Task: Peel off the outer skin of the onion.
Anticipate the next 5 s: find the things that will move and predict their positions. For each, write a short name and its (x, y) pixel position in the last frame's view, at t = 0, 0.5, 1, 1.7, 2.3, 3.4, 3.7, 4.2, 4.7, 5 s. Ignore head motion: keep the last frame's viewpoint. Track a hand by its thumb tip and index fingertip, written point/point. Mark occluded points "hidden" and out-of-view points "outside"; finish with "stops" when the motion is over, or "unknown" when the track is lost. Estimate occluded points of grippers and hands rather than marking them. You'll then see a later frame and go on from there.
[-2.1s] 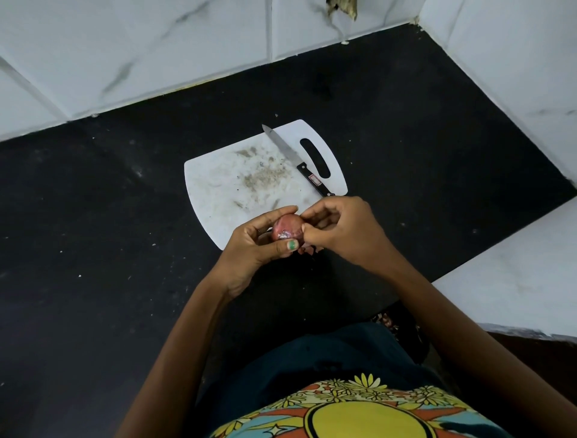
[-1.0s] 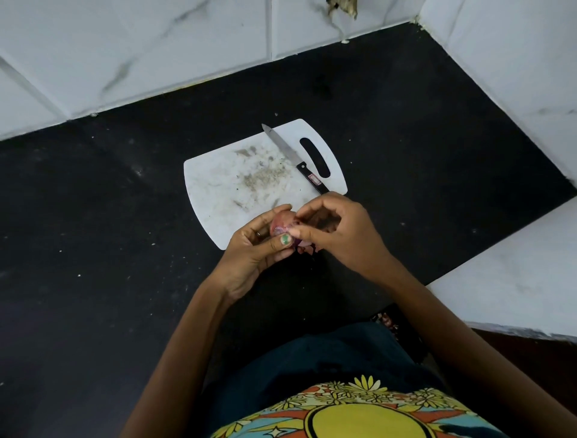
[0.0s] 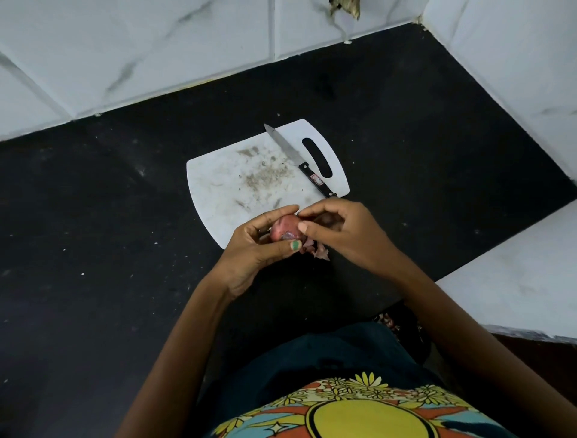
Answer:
left hand: (298, 251)/(299, 210) (303, 258)/(307, 215) (301, 257)/(306, 216) (298, 248)/(300, 210) (299, 251)/(304, 215) (297, 248)/(299, 210) (296, 243)/(298, 207) stops
right hand: (302, 225)/(299, 215) (312, 225)/(307, 221) (302, 237)/(306, 228) (300, 229)/(300, 226) (303, 233)/(301, 222) (311, 214)/(310, 215) (328, 226)/(313, 224) (302, 224)/(302, 211) (305, 216)/(305, 214) (310, 218)/(311, 216)

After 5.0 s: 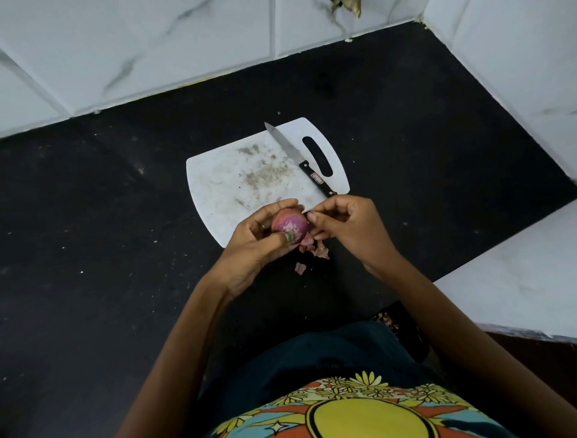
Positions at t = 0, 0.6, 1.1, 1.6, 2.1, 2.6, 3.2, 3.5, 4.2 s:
left hand: (295, 239)/(298, 205) (295, 236)/(298, 203) (299, 243)/(300, 205) (295, 240)/(297, 203) (299, 239)/(293, 196) (295, 231)/(297, 198) (299, 239)/(300, 206) (296, 235)/(297, 204) (287, 227)/(288, 201)
right hand: (311, 217)/(311, 215) (301, 220)/(303, 214) (308, 215)/(305, 216) (316, 220)/(319, 218) (299, 223)/(301, 207) (305, 222)/(304, 203) (322, 215)/(310, 207) (304, 226)/(304, 212) (310, 213)/(309, 209)

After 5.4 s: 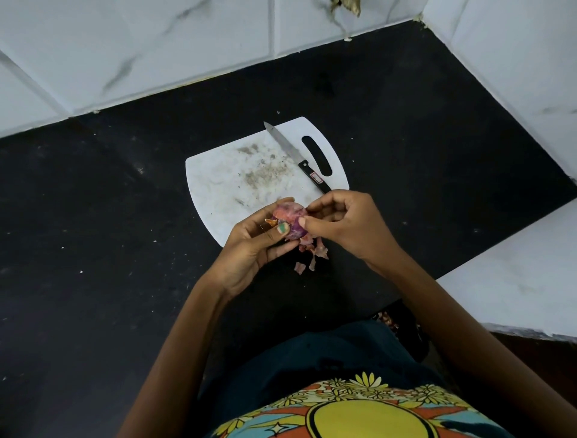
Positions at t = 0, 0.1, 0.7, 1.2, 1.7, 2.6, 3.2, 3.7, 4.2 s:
right hand: (301, 221)/(307, 213) (308, 220)/(308, 214) (309, 224)/(308, 216) (300, 222)/(305, 214) (299, 218)/(305, 211) (322, 214)/(313, 209) (311, 210)/(306, 207) (310, 204)/(310, 203) (315, 202)/(313, 200)

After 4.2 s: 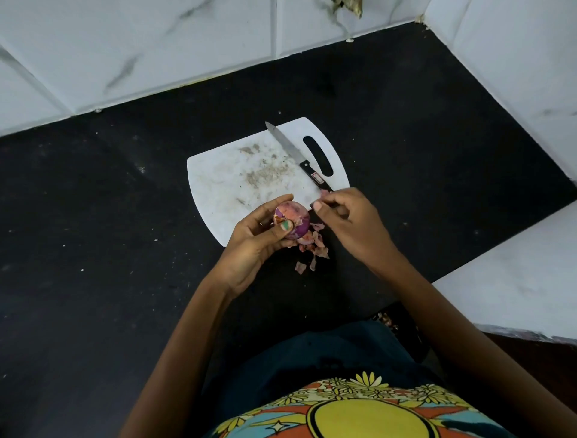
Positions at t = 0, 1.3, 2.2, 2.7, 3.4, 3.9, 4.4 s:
red onion: (291, 219) (290, 218) (291, 222) (291, 222) (292, 229) stops
left hand: (290, 227)/(294, 199) (286, 222)/(293, 196) (290, 227)/(296, 200) (291, 231)/(295, 201) (295, 241)/(299, 207) (294, 243)/(299, 210) (290, 241)/(295, 207)
right hand: (316, 202)/(314, 200) (310, 209)/(310, 206) (318, 211)/(314, 214) (311, 212)/(299, 200) (297, 232)/(300, 222) (298, 234)/(298, 222) (296, 230)/(299, 220)

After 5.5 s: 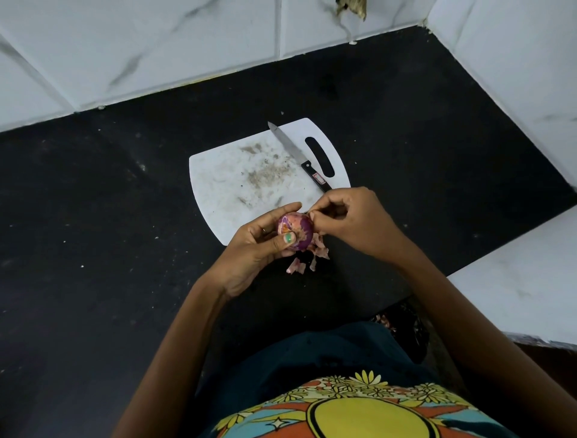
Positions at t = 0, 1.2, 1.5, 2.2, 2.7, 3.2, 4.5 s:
red onion: (295, 231) (291, 227) (290, 225) (296, 230) (291, 224) (291, 217) (288, 215)
left hand: (294, 238)/(302, 208) (283, 234)/(298, 207) (282, 231)/(294, 206) (294, 238)/(303, 210) (281, 231)/(295, 202) (290, 235)/(288, 187) (293, 231)/(289, 192)
right hand: (311, 214)/(309, 217) (309, 213)/(314, 217) (324, 220)/(312, 217) (310, 211)/(311, 212) (322, 217)/(318, 219) (297, 227)/(299, 207) (295, 217)/(301, 206)

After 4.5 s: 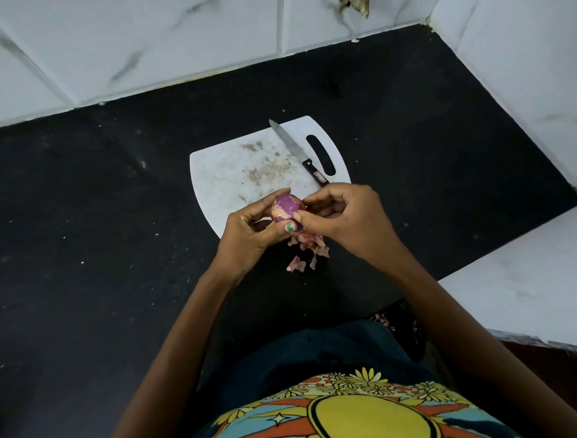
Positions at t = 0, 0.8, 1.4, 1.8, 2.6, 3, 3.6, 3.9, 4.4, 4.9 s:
left hand: (294, 228)/(290, 190) (297, 234)/(295, 195) (294, 230)/(294, 197) (295, 228)/(296, 196) (299, 237)/(298, 194) (302, 236)/(301, 195) (297, 229)/(296, 193) (299, 233)/(298, 194) (291, 225)/(295, 192) (294, 225)/(299, 193)
right hand: (296, 214)/(302, 204) (307, 212)/(308, 210) (312, 199)/(309, 208) (311, 208)/(313, 203) (296, 221)/(300, 203) (312, 211)/(305, 204) (315, 211)/(319, 211) (297, 215)/(301, 211) (316, 212)/(305, 208) (305, 216)/(302, 210)

